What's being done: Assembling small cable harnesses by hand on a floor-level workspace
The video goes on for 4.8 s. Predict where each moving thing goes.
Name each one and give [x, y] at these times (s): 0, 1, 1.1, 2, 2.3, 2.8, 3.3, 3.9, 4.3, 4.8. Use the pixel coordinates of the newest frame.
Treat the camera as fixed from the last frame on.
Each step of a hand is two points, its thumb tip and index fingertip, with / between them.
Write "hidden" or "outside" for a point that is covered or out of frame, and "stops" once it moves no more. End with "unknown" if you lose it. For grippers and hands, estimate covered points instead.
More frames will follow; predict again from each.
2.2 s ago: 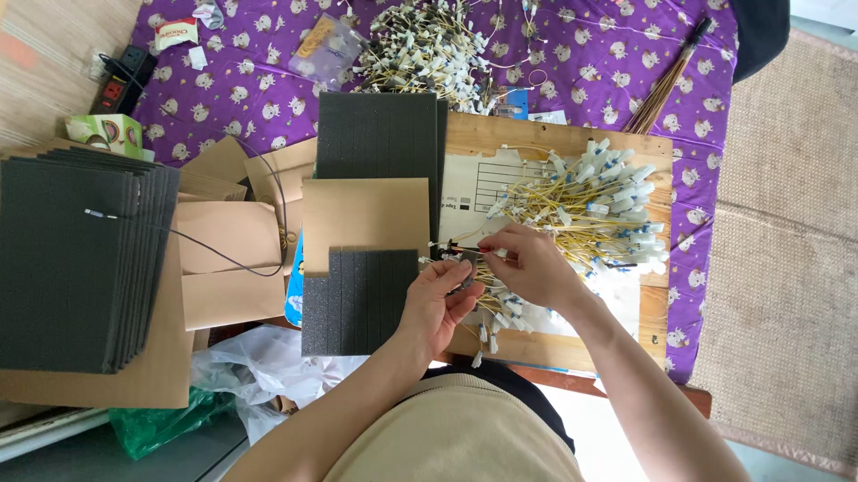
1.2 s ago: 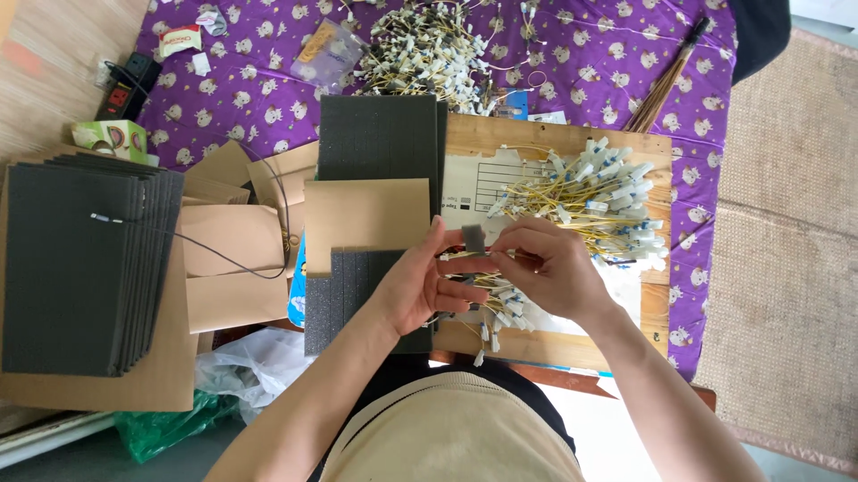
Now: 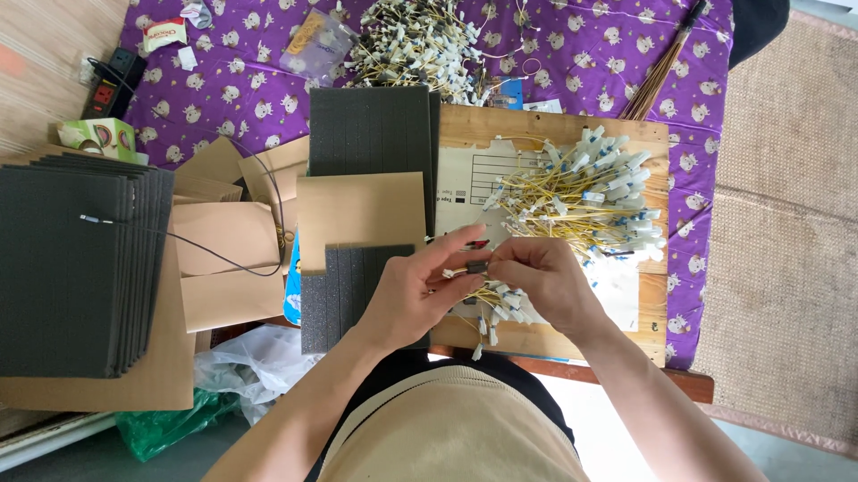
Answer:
small dark foam strip: [334, 260] [334, 260] [334, 260] [327, 266] [355, 242] [429, 254] [468, 256] [469, 242] [470, 228] [470, 258]
yellow wire harness with white connectors: hidden [531, 163] [542, 165] [470, 228] [478, 221] [475, 241] [477, 245] [483, 240] [485, 243] [482, 251]
left hand: [485, 285]/[485, 225] [319, 259]/[323, 250] [312, 267]/[313, 250] [343, 273]/[317, 267] [359, 247]/[342, 248] [427, 265]/[421, 253] [467, 259]/[462, 258] [470, 262]/[478, 278] [431, 217]/[473, 234] [475, 263]/[477, 237]
right hand: [489, 267]/[490, 277] [547, 169]/[543, 175] [556, 167]/[546, 179] [469, 236]/[461, 230] [491, 229]/[484, 225] [490, 254]/[485, 243] [488, 252]/[482, 243] [491, 235]/[489, 229] [491, 248]/[492, 240] [486, 255]/[488, 246]

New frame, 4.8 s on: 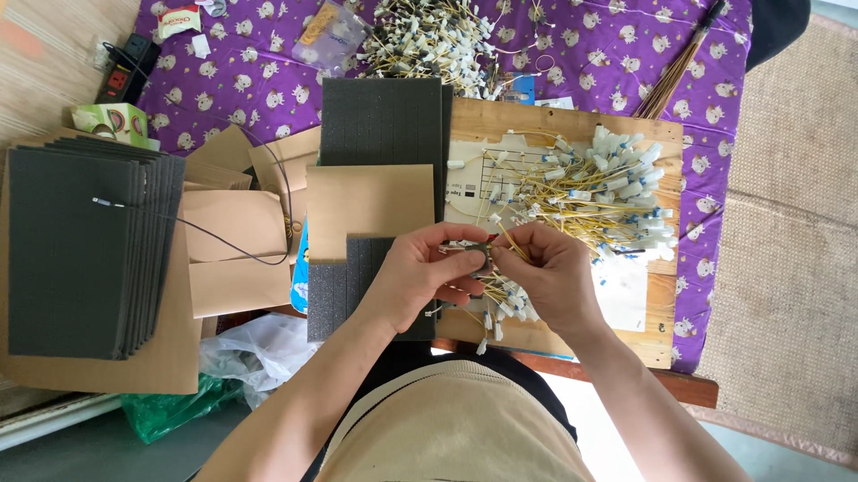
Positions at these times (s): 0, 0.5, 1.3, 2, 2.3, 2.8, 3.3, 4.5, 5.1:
yellow wire harness with white connectors: [491, 249] [490, 245] [487, 270] hidden hidden hidden hidden hidden hidden
small dark foam strip: [354, 249] [354, 249] [354, 249] [354, 258] [343, 269] [476, 252] [471, 255] [469, 238] hidden
yellow wire harness with white connectors: hidden hidden hidden [473, 238] [478, 238] [475, 239] [477, 245] [480, 246] [484, 268]
left hand: [483, 260]/[485, 235] [441, 219]/[459, 203] [472, 272]/[483, 256] [358, 278]/[351, 257] [360, 275]/[329, 262] [477, 259]/[467, 255] [476, 245]/[469, 253] [446, 221]/[455, 209] [472, 273]/[481, 259]
right hand: [494, 253]/[496, 245] [495, 258]/[498, 249] [506, 225]/[503, 221] [478, 250]/[472, 215] [482, 246]/[479, 206] [489, 245]/[474, 231] [490, 247]/[473, 235] [496, 244]/[485, 248] [501, 215]/[494, 223]

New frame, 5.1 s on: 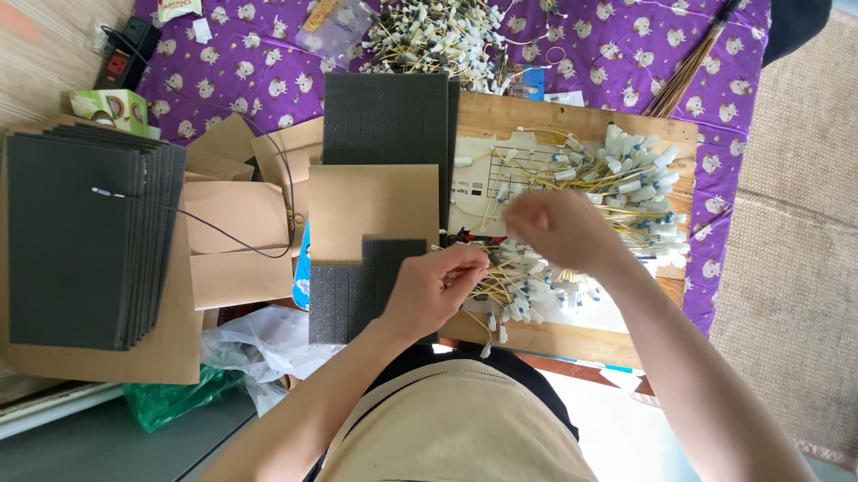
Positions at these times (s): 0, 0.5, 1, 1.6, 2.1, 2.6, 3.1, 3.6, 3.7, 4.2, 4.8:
small dark foam strip: [370, 252] [367, 250] [353, 262] [414, 250] [486, 255] [487, 251] [505, 238] [495, 270] [496, 266] [491, 258] [486, 274]
yellow wire harness with white connectors: hidden [463, 196] [490, 172] [479, 240] [492, 244] [495, 248] [518, 252] [506, 261] [507, 258] [504, 260] [498, 270]
left hand: [481, 273]/[491, 260] [376, 260]/[376, 225] [370, 272]/[347, 256] [422, 257]/[403, 227] [483, 259]/[477, 257] [484, 241]/[480, 270] [440, 220]/[470, 250] [486, 269]/[492, 254] [488, 273]/[490, 253] [482, 255]/[487, 233] [487, 283]/[496, 223]
right hand: [512, 215]/[504, 222] [473, 217]/[474, 214] [487, 173]/[490, 168] [492, 243]/[494, 239] [501, 253]/[496, 240] [504, 245]/[500, 241] [527, 227]/[523, 228] [511, 254]/[513, 261] [512, 254]/[514, 261] [521, 260]/[510, 262] [507, 270]/[506, 272]

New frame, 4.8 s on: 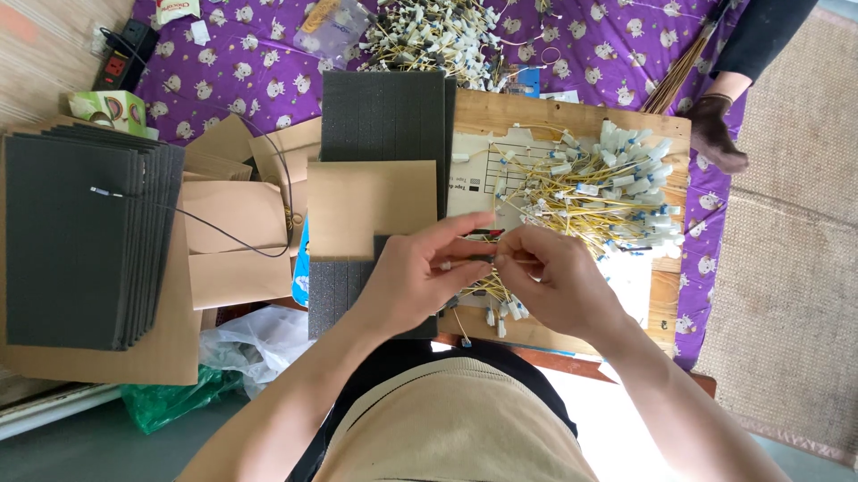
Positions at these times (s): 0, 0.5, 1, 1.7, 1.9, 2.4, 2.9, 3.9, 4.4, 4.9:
small dark foam strip: [381, 245] [381, 245] [373, 247] [378, 242] [387, 225] [416, 233] [479, 245] [489, 213] [492, 236] [488, 242]
yellow wire harness with white connectors: hidden hidden [483, 172] [500, 200] [488, 213] [493, 228] [489, 234] [499, 231] [503, 239] [497, 245]
left hand: [485, 273]/[493, 214] [479, 259]/[493, 246] [387, 271]/[386, 229] [386, 243]/[368, 245] [392, 233]/[377, 237] [424, 238]/[408, 231] [479, 251]/[472, 250] [467, 211]/[500, 223] [499, 259]/[494, 212] [496, 272]/[496, 266]
right hand: [504, 261]/[503, 264] [500, 186]/[486, 185] [481, 163]/[478, 163] [515, 204]/[496, 173] [500, 224]/[480, 206] [513, 243]/[495, 222] [508, 241]/[492, 220] [510, 233]/[502, 227] [515, 240]/[506, 238] [510, 242]/[504, 240]

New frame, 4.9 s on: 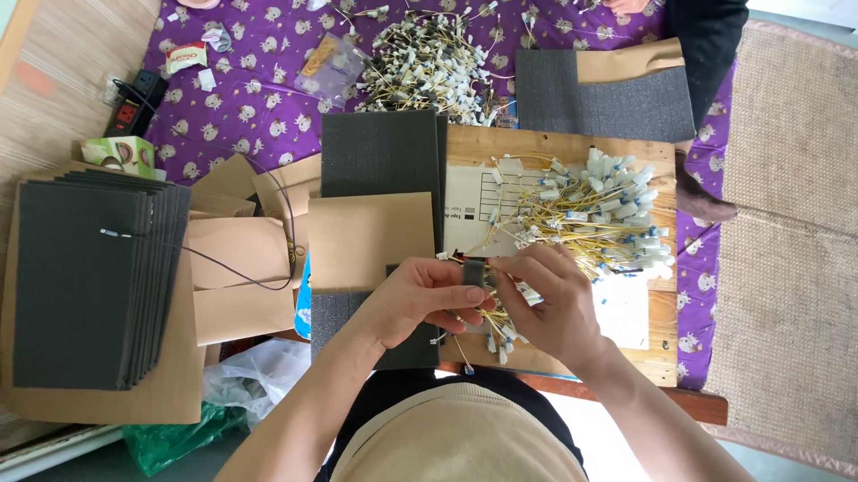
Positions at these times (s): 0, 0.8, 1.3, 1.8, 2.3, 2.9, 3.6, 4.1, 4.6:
small dark foam strip: [392, 275] [392, 275] [392, 275] [392, 275] [392, 275] [387, 279] [389, 286] [432, 262] [475, 268]
yellow wire harness with white connectors: hidden hidden hidden [556, 210] [548, 194] [468, 249] [496, 266] [517, 267] [515, 268]
left hand: [486, 300]/[488, 293] [469, 292]/[474, 233] [478, 290]/[492, 276] [450, 284]/[457, 278] [362, 289]/[368, 270] [395, 294]/[385, 282] [395, 294]/[383, 286] [431, 278]/[416, 271] [476, 277]/[472, 276]
right hand: [499, 270]/[494, 268] [490, 278]/[487, 286] [543, 253]/[533, 242] [567, 214]/[552, 212] [560, 199]/[553, 193] [481, 260]/[476, 243] [503, 275]/[502, 266] [525, 274]/[522, 269] [528, 275]/[523, 269]

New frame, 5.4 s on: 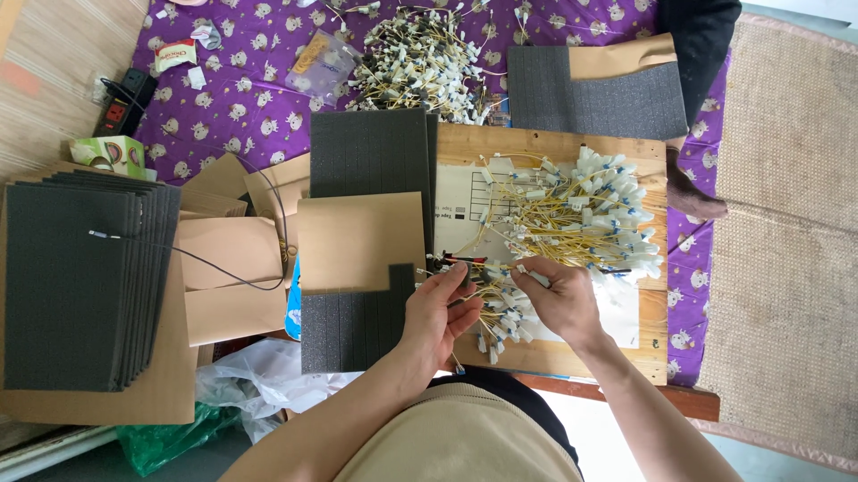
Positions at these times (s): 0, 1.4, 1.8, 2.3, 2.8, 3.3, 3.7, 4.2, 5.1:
small dark foam strip: [463, 274] [469, 276] [466, 278] [459, 303] [454, 289] [462, 307] [465, 321] [466, 291] hidden
yellow wire harness with white connectors: [507, 269] [487, 287] [472, 299] [478, 294] [471, 300] [479, 307] [481, 325] [491, 289] hidden
left hand: [464, 265]/[460, 278] [467, 266]/[461, 261] [448, 253]/[463, 276] [466, 305]/[455, 280] [465, 294]/[460, 265] [454, 325]/[459, 240] [472, 341]/[470, 260] [474, 296]/[482, 279] [370, 270]/[373, 265]
right hand: [521, 275]/[515, 269] [496, 306]/[488, 290] [477, 309]/[480, 303] [484, 302]/[485, 299] [472, 308]/[471, 299] [490, 316]/[485, 316] [493, 317]/[487, 319] [529, 303]/[506, 288] [476, 264]/[477, 256]

